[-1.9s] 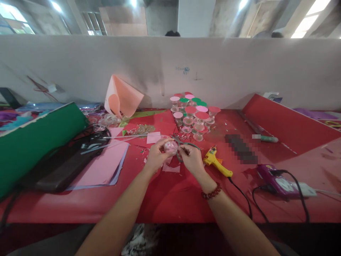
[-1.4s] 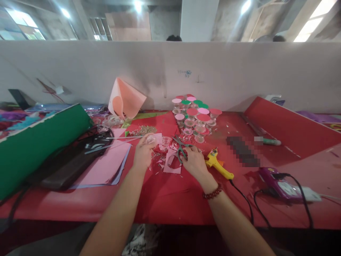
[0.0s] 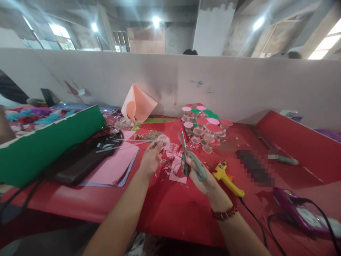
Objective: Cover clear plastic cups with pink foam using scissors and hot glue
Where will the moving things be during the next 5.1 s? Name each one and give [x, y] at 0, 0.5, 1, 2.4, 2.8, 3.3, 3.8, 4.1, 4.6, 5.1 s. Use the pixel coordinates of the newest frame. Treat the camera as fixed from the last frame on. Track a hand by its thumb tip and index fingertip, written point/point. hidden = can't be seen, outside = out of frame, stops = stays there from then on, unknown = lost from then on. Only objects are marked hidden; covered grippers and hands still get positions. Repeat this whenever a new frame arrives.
clear plastic cup: [164, 142] [162, 141] [162, 140] [162, 140] [163, 143] [162, 143] [168, 145] [168, 146] [172, 147] [176, 149]
green-handled scissors: [187, 155] [181, 166] [182, 167] [189, 164] [184, 165] [189, 161] [191, 166] stops
yellow hot glue gun: [225, 178] [225, 178] [225, 178] [225, 178] [225, 178] [225, 178] [223, 173] [221, 172] [204, 150] [206, 153]
left hand: [163, 142]/[160, 142] [161, 140]/[160, 142] [162, 141]/[159, 143] [165, 142]/[162, 145] [163, 141]/[161, 144] [162, 142]/[160, 143] [166, 145]/[165, 144] [167, 146]/[166, 146] [168, 145]/[167, 147] [173, 147]/[172, 150]
right hand: [186, 162]/[184, 156] [183, 165]/[172, 170] [186, 163]/[172, 169] [190, 157]/[179, 170] [184, 159]/[177, 166] [189, 166]/[191, 164] [224, 182]/[225, 175] [224, 180]/[222, 172] [202, 152]/[195, 160] [202, 154]/[197, 163]

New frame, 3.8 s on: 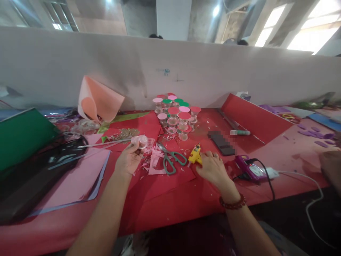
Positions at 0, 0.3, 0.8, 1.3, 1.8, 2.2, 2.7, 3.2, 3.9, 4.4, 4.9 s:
clear plastic cup: [142, 142] [142, 143] [146, 143] [150, 145] stops
yellow hot glue gun: [197, 156] [195, 155] [172, 140] [176, 142] [175, 143] stops
left hand: [139, 143]/[137, 142] [141, 143]/[139, 143] [142, 142]/[140, 144] [147, 143]/[146, 147] [147, 145]/[145, 146] [147, 145]/[145, 146] stops
right hand: [199, 163]/[200, 157] [199, 161]/[197, 155] [173, 142]/[169, 151] [174, 144]/[173, 154] [175, 143]/[174, 153] [174, 144]/[173, 154] [173, 145]/[173, 155] [175, 144]/[176, 155] [173, 146]/[175, 156] [170, 152]/[176, 156] [169, 154]/[176, 158]

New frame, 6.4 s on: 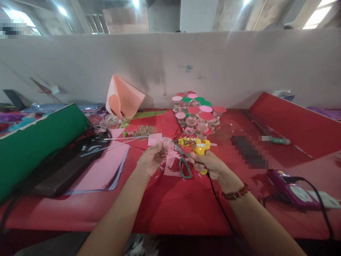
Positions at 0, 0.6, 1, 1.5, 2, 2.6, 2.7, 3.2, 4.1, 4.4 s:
clear plastic cup: [168, 144] [168, 144] [168, 145] [168, 145] [169, 146] [165, 144] [165, 144] [165, 144] [152, 137] [151, 138]
green-handled scissors: [184, 161] [184, 161] [184, 161] [184, 161] [184, 161] [184, 161] [184, 161] [184, 161] [195, 154] [181, 153]
yellow hot glue gun: [198, 147] [196, 148] [196, 149] [197, 148] [200, 148] [230, 154] [233, 151] [222, 159] [224, 163] [224, 163]
left hand: [164, 143]/[163, 145] [166, 145]/[164, 146] [165, 145]/[165, 147] [166, 145]/[165, 146] [166, 145]/[164, 146] [160, 143]/[160, 143] [160, 143]/[160, 143] [160, 142]/[160, 143] [149, 137]/[149, 138] [151, 137]/[149, 138]
right hand: [189, 155]/[195, 159] [188, 156]/[194, 160] [188, 157]/[194, 161] [189, 157]/[194, 161] [190, 157]/[195, 161] [219, 154]/[219, 160] [222, 154]/[223, 156] [225, 164]/[226, 155] [192, 161]/[192, 156] [187, 157]/[179, 154]

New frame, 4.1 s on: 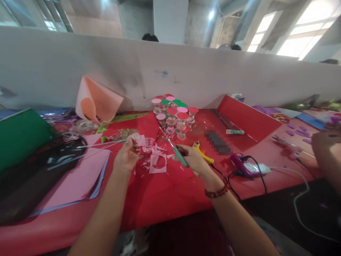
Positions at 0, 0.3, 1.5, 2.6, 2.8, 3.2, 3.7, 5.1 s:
green-handled scissors: [175, 149] [161, 149] [159, 161] [159, 159] stops
right hand: [174, 156]/[174, 153] [169, 153]/[161, 151] [164, 154]/[152, 166] [164, 153]/[153, 167] [165, 153]/[152, 168] [166, 152]/[153, 167] [165, 152]/[153, 166] [157, 159]/[159, 163]

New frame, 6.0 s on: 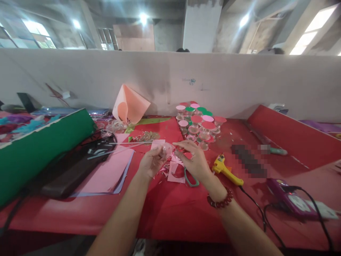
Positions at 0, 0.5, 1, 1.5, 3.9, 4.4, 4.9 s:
clear plastic cup: [167, 150] [172, 154] [175, 155] stops
left hand: [162, 147]/[159, 147] [169, 149]/[168, 151] [174, 151]/[175, 149] [176, 155]/[179, 148] [181, 157]/[180, 146] [177, 153]/[178, 145] [181, 160]/[179, 144]
right hand: [176, 152]/[172, 146] [174, 160]/[173, 149] [181, 153]/[179, 154] [180, 154]/[179, 156] [182, 153]/[181, 156] [181, 153]/[181, 158] unknown

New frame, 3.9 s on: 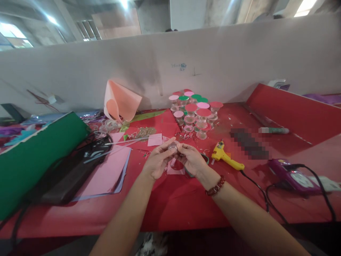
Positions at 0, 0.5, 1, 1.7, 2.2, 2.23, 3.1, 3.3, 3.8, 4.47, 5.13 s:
left hand: [176, 150]/[175, 138] [172, 147]/[173, 137] [177, 154]/[174, 137] [172, 148]/[174, 149] [170, 148]/[172, 151] [169, 148]/[171, 150] [167, 142]/[168, 151] [163, 142]/[166, 143] [173, 149]/[173, 142] [168, 146]/[170, 149] [161, 147]/[166, 145]

